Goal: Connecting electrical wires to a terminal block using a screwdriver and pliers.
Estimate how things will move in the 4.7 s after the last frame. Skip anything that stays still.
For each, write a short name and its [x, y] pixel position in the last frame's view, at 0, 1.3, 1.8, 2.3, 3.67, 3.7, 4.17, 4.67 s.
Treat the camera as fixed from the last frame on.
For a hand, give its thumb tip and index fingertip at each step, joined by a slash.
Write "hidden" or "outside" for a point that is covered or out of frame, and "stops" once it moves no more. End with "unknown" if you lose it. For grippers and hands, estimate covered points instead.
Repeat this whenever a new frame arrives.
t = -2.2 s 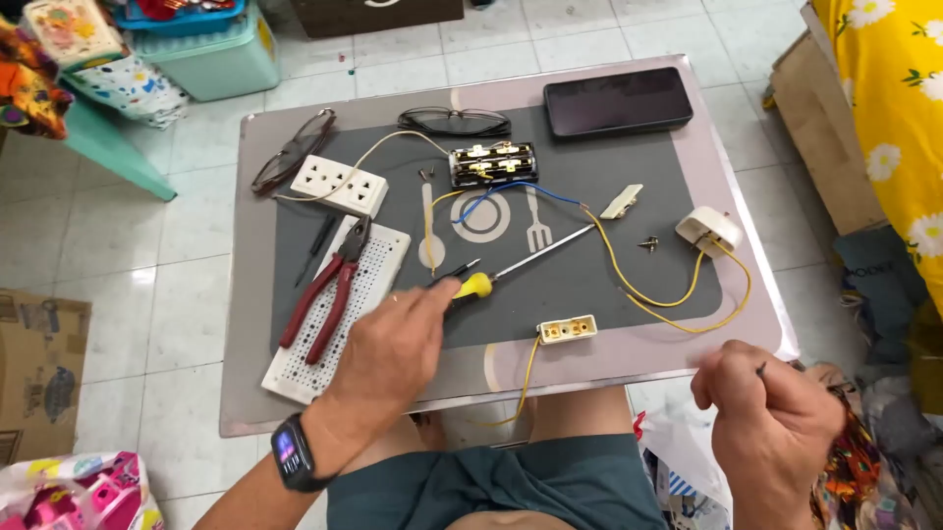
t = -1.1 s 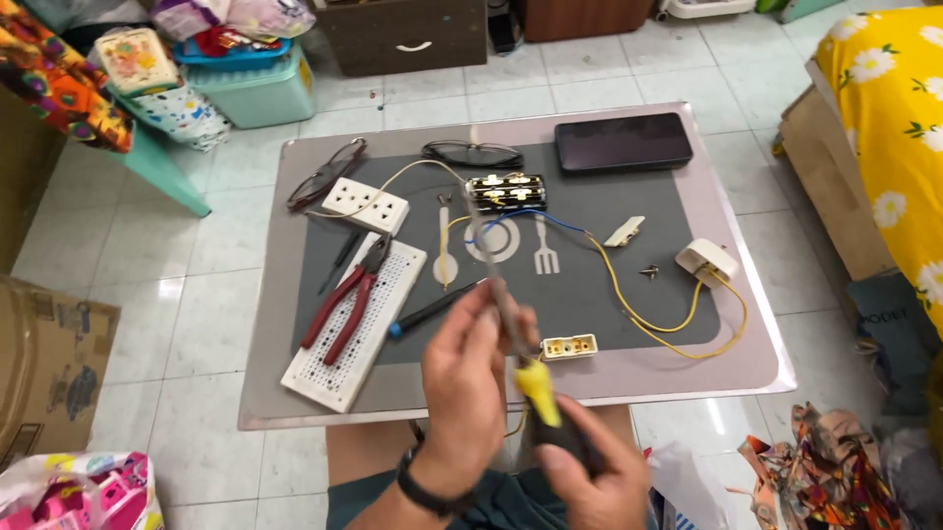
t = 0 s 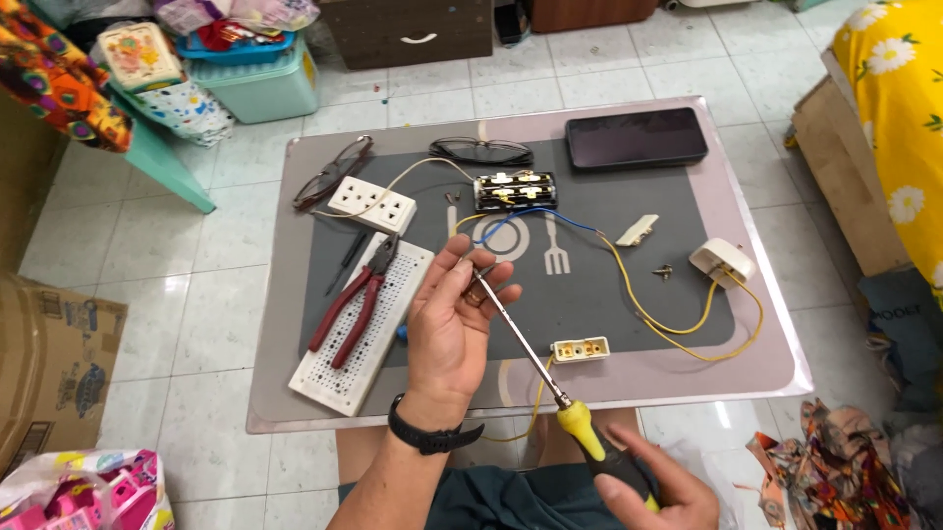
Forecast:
large yellow and black screwdriver: [570, 409] hidden [747, 406] [718, 392] [602, 294] [602, 293] [599, 305] [787, 334]
white terminal block with yellow wire: [581, 349] [566, 336] [557, 335] [555, 339] [549, 340] [549, 340] [548, 339] [495, 326]
left hand: [464, 268]/[467, 244] [557, 352]/[553, 324] [532, 346]/[537, 336] [537, 352]/[539, 335] [537, 354]/[533, 335] [536, 354]/[533, 335] [533, 350]/[531, 337] [490, 348]/[489, 319]

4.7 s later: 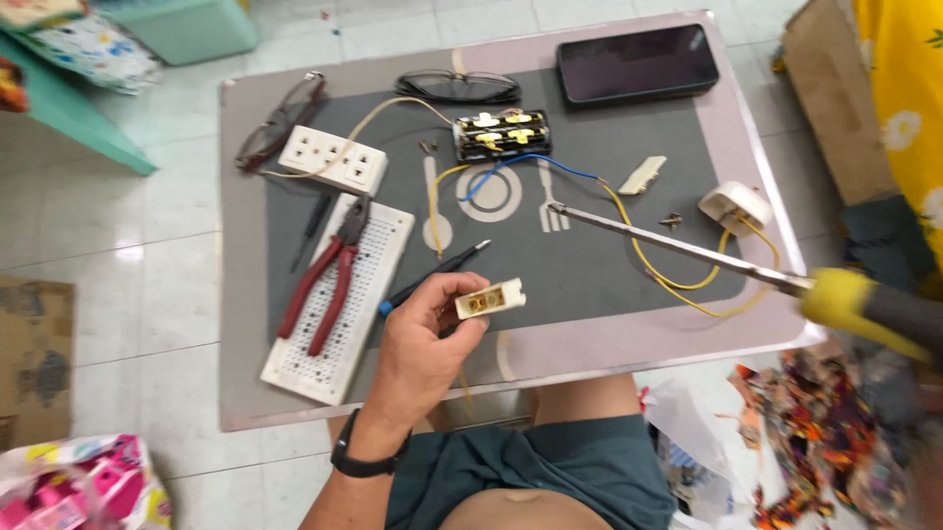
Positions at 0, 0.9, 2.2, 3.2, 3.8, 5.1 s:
large yellow and black screwdriver: [825, 296] [552, 251] stops
white terminal block with yellow wire: [489, 299] [493, 324] [502, 326] [514, 333] [515, 328] [518, 335]
short blue wire: hidden [702, 327] [546, 351] [564, 350] [552, 338] [553, 345]
left hand: [484, 322]/[482, 291] [509, 336]/[477, 315] [505, 334]/[484, 322] [510, 337]/[496, 333] [502, 332]/[497, 332] [518, 337]/[519, 313]
right hand: [859, 321]/[889, 300] [679, 317]/[670, 318] [537, 341]/[540, 362] [545, 345]/[547, 364] [558, 345]/[550, 356] [556, 347]/[547, 362]

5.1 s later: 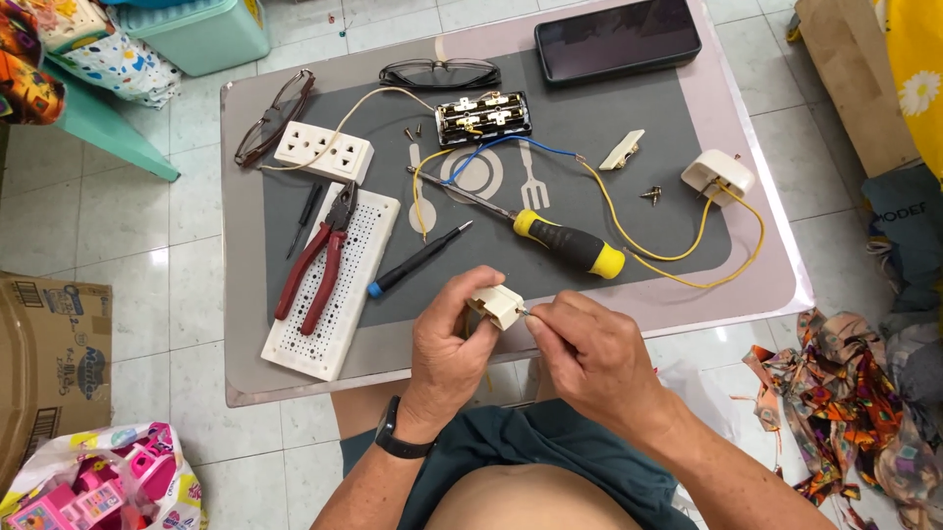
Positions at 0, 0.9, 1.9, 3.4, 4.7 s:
white terminal block with yellow wire: [497, 306] [489, 304] [464, 281] [464, 281] [512, 299]
short blue wire: [529, 314] [521, 318] [543, 362] [512, 419] [597, 318]
left hand: [500, 310]/[497, 285] [502, 308]/[500, 283] [539, 346]/[541, 357] [505, 407]/[511, 419] [521, 312]/[499, 300]
right hand: [531, 315]/[524, 330] [519, 320]/[511, 324] [550, 371]/[535, 398] [508, 440]/[505, 455] [606, 332]/[599, 316]

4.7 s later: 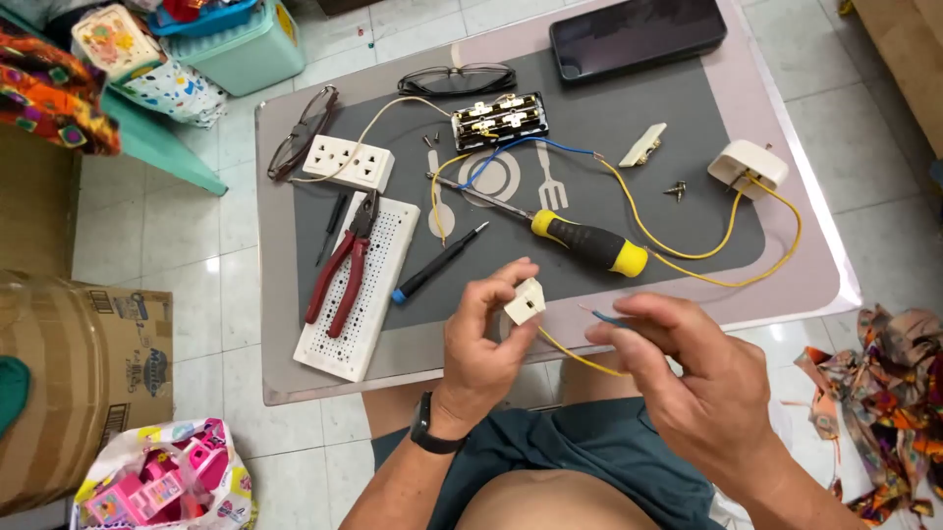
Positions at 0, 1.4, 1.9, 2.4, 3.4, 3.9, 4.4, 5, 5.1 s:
white terminal block with yellow wire: [525, 302] [497, 323] [511, 317] [526, 304] [522, 280] [519, 253] stops
small black screwdriver with blue cap: [439, 262] [439, 262] [439, 262] [439, 262] [439, 262] [439, 262] [458, 243] [481, 274] [488, 273]
short blue wire: [611, 319] [531, 334] [542, 319] [554, 307] [704, 382] [697, 357] stops
left hand: [535, 314]/[512, 303] [513, 319]/[496, 319] [515, 313]/[514, 307] [523, 309]/[535, 288] [517, 296]/[533, 267] [482, 275]/[484, 245] [434, 280]/[425, 279] [488, 292]/[481, 284] [496, 292]/[488, 286]
right hand: [621, 334]/[614, 317] [546, 330]/[548, 342] [550, 319]/[551, 323] [562, 300]/[555, 298] [540, 304]/[549, 287] [538, 293]/[541, 276] stops

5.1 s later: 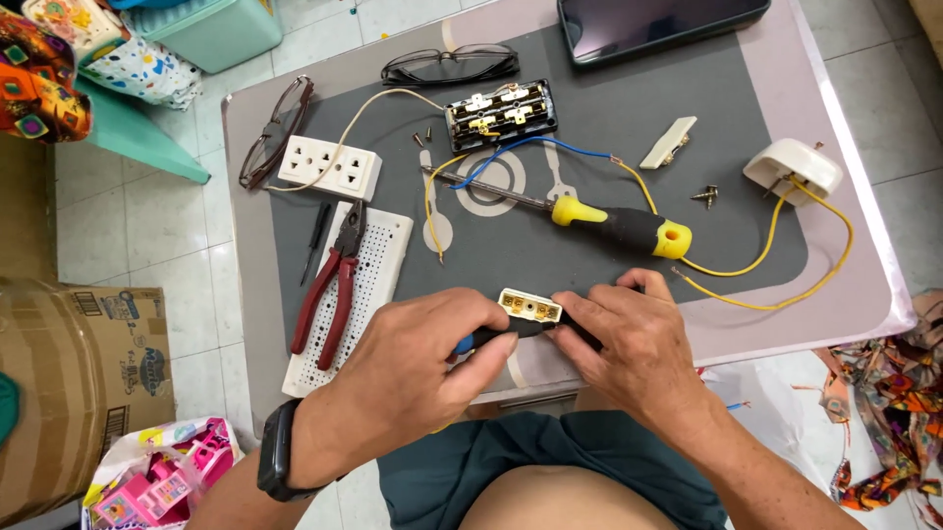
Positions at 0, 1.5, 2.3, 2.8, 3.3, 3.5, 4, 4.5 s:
small black screwdriver with blue cap: [498, 333] [504, 322] [530, 330] [548, 336] [523, 301] hidden hidden hidden
left hand: [506, 341]/[496, 335] [519, 319]/[505, 326] [556, 297]/[582, 276] [563, 344]/[566, 296] [539, 320]/[524, 278] [529, 319]/[523, 294] [537, 319]/[538, 297] [572, 337]/[566, 306]
right hand: [555, 315]/[556, 301] [551, 311]/[557, 301] [569, 308]/[570, 322] [567, 310]/[573, 326] [559, 309]/[555, 299] [555, 308]/[555, 306] [561, 308]/[557, 301] [576, 307]/[570, 318]

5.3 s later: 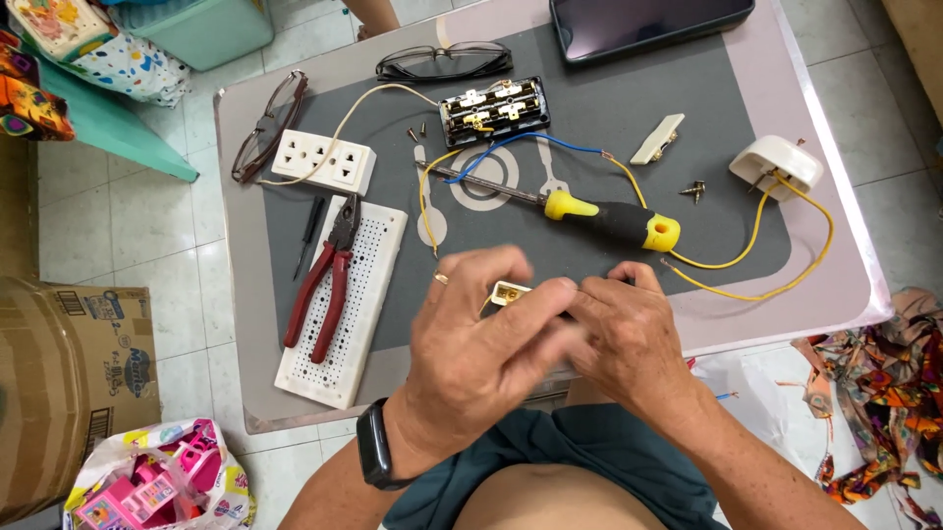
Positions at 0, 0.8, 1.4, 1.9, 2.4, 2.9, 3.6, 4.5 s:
left hand: [562, 316]/[565, 285] [555, 302]/[554, 283] [546, 333]/[589, 289] [570, 289]/[571, 280] [558, 289]/[578, 308] [612, 276]/[608, 311] [530, 314]/[543, 297] [561, 310]/[546, 307]

